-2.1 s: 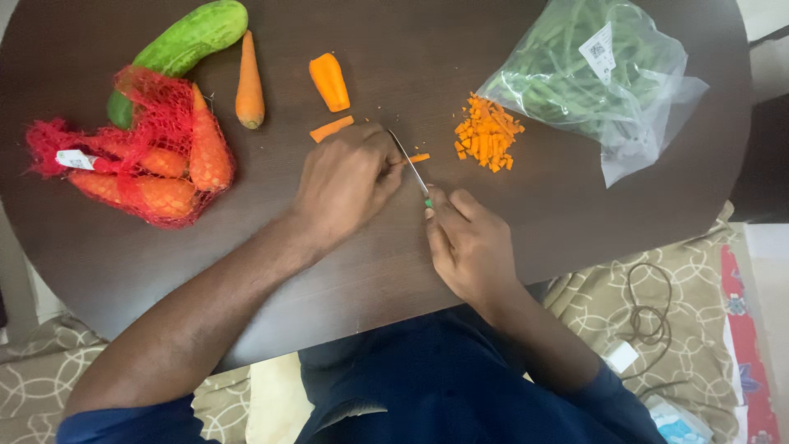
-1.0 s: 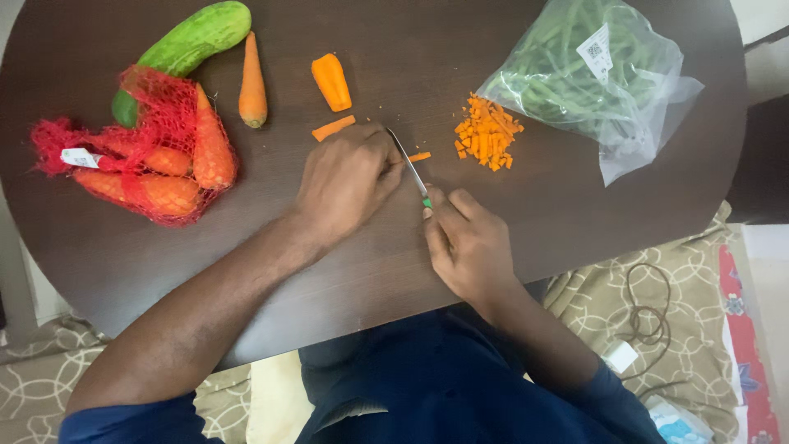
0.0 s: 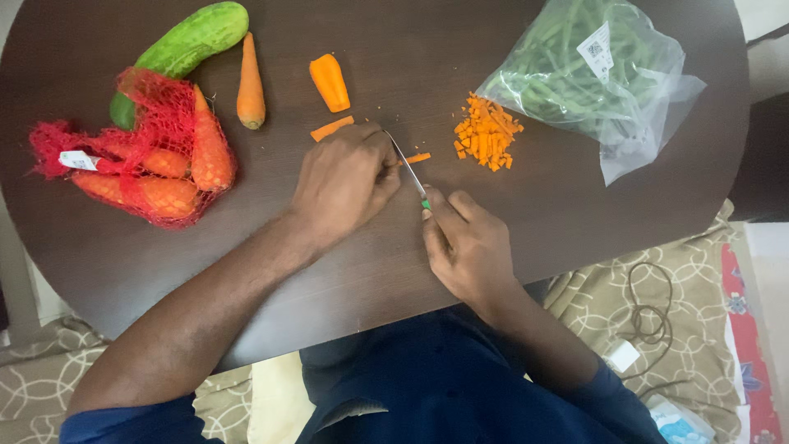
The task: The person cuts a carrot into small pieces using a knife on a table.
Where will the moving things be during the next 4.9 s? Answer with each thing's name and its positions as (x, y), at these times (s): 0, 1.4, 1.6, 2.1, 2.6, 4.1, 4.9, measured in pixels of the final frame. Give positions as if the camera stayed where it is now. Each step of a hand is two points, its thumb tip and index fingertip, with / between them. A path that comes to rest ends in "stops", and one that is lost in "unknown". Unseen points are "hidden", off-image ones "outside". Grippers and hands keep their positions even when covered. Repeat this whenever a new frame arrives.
small knife with green handle: (420, 190) (418, 188) (417, 189) (418, 188) (418, 188) (460, 197) (456, 180)
left hand: (387, 173)/(380, 171) (389, 173)/(381, 172) (388, 172)/(381, 171) (389, 169)/(381, 170) (390, 168)/(381, 168) (391, 170)/(391, 160) (409, 177)/(403, 160)
right hand: (427, 213)/(425, 189) (426, 214)/(423, 188) (424, 214)/(421, 189) (426, 212)/(421, 192) (425, 212)/(422, 190) (465, 217)/(464, 199) (460, 203)/(461, 181)

